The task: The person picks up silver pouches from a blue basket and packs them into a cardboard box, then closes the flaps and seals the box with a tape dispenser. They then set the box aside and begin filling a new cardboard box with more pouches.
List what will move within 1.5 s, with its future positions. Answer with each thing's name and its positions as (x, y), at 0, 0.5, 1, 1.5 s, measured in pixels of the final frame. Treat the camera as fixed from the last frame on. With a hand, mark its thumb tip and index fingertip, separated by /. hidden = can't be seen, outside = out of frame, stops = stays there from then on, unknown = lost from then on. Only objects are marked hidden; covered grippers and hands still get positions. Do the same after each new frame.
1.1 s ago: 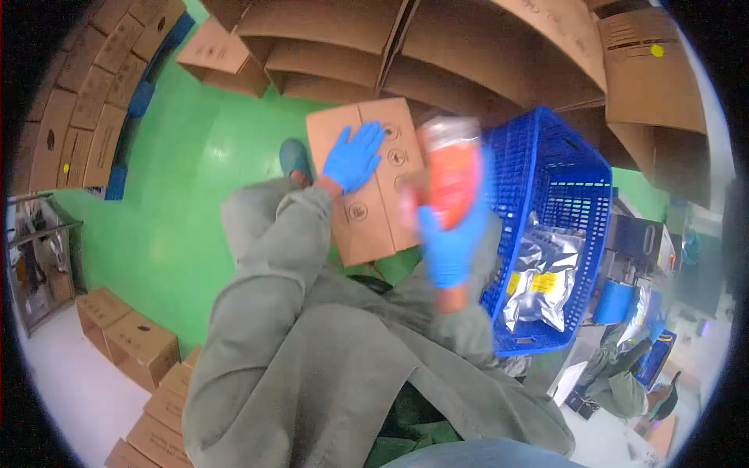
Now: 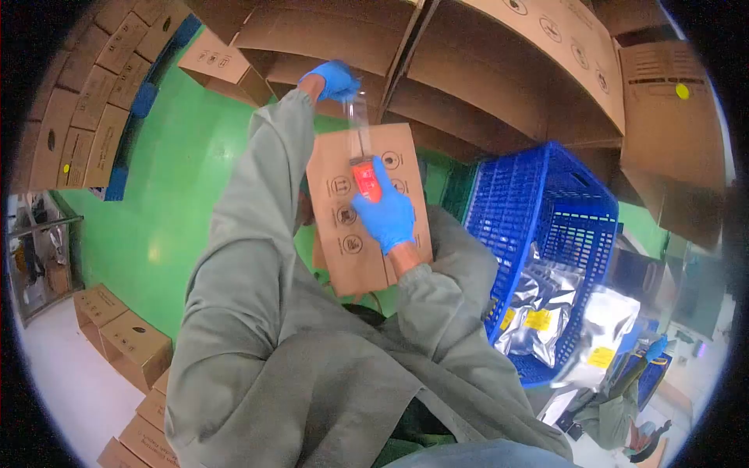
red tape dispenser: (366, 179) (364, 176) (370, 191) (388, 288)
closed cardboard box with printed symbols: (367, 208) (372, 207) (370, 213) (371, 228)
left hand: (355, 89)/(348, 94) (357, 131)/(344, 120) (378, 140)/(372, 118) (365, 298)/(379, 253)
right hand: (359, 201)/(381, 160) (356, 195)/(379, 156) (366, 210)/(386, 172) (382, 301)/(401, 267)

